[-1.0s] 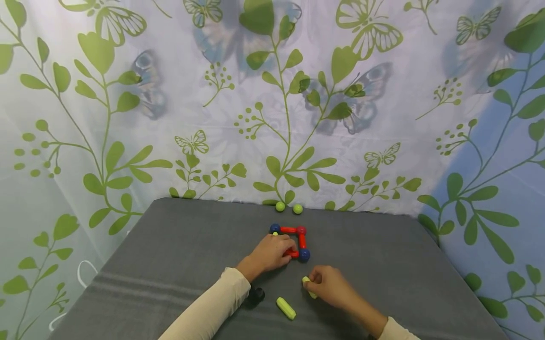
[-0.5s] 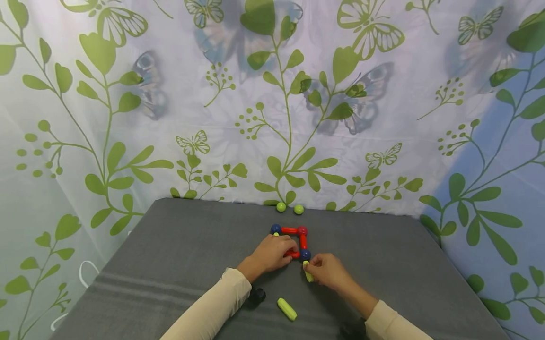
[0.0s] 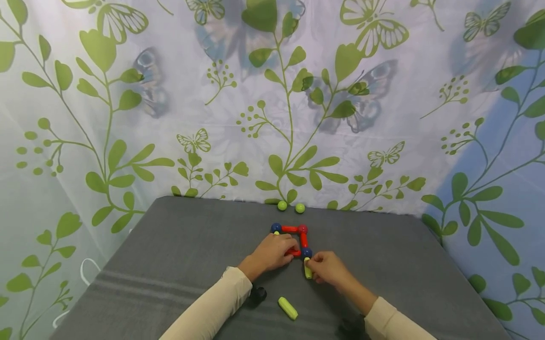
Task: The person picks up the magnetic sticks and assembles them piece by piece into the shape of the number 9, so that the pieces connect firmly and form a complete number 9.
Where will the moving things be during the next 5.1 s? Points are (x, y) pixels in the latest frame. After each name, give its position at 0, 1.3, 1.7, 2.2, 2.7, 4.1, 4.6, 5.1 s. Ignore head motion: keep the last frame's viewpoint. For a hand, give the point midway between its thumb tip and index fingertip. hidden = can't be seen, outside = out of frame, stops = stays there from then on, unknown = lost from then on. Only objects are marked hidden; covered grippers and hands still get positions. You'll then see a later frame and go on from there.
lime green magnetic ball: (300, 208) (300, 208) (300, 208) (300, 208) (300, 208) (313, 223) (323, 262) (312, 287)
right hand: (311, 267) (312, 267) (310, 266) (310, 269) (318, 246) (317, 226) (325, 267) (313, 295)

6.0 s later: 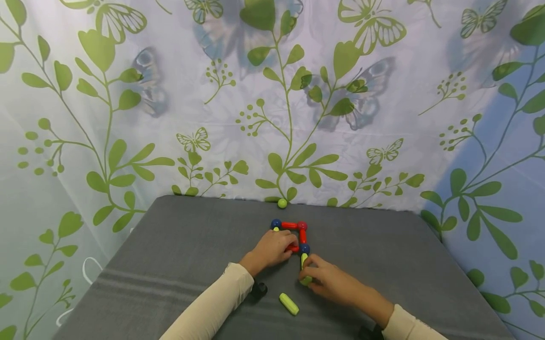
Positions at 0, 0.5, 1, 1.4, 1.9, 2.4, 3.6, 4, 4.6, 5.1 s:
lime green magnetic stick: (289, 303) (289, 303) (289, 303) (286, 290) (288, 275) stops
lime green magnetic ball: (282, 203) (282, 203) (282, 203) (282, 203) (282, 203) (282, 203) (282, 201) (281, 198) (280, 202) (273, 215)
left hand: (298, 250) (299, 272) (294, 303) (287, 292) (289, 279) (291, 280) (289, 201) (291, 200) (287, 203) (281, 217)

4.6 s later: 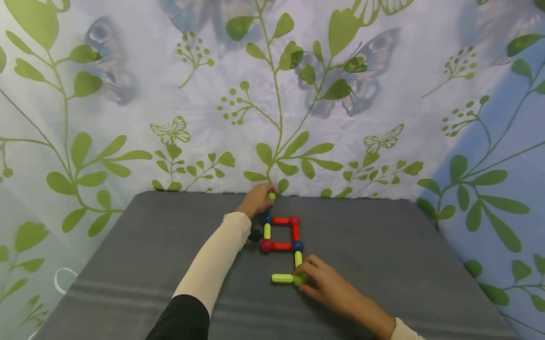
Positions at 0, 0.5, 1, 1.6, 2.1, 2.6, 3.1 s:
lime green magnetic ball: (271, 196) (263, 214) (256, 249) (264, 276) stops
left hand: (279, 198) (272, 215) (265, 249) (272, 279) stops

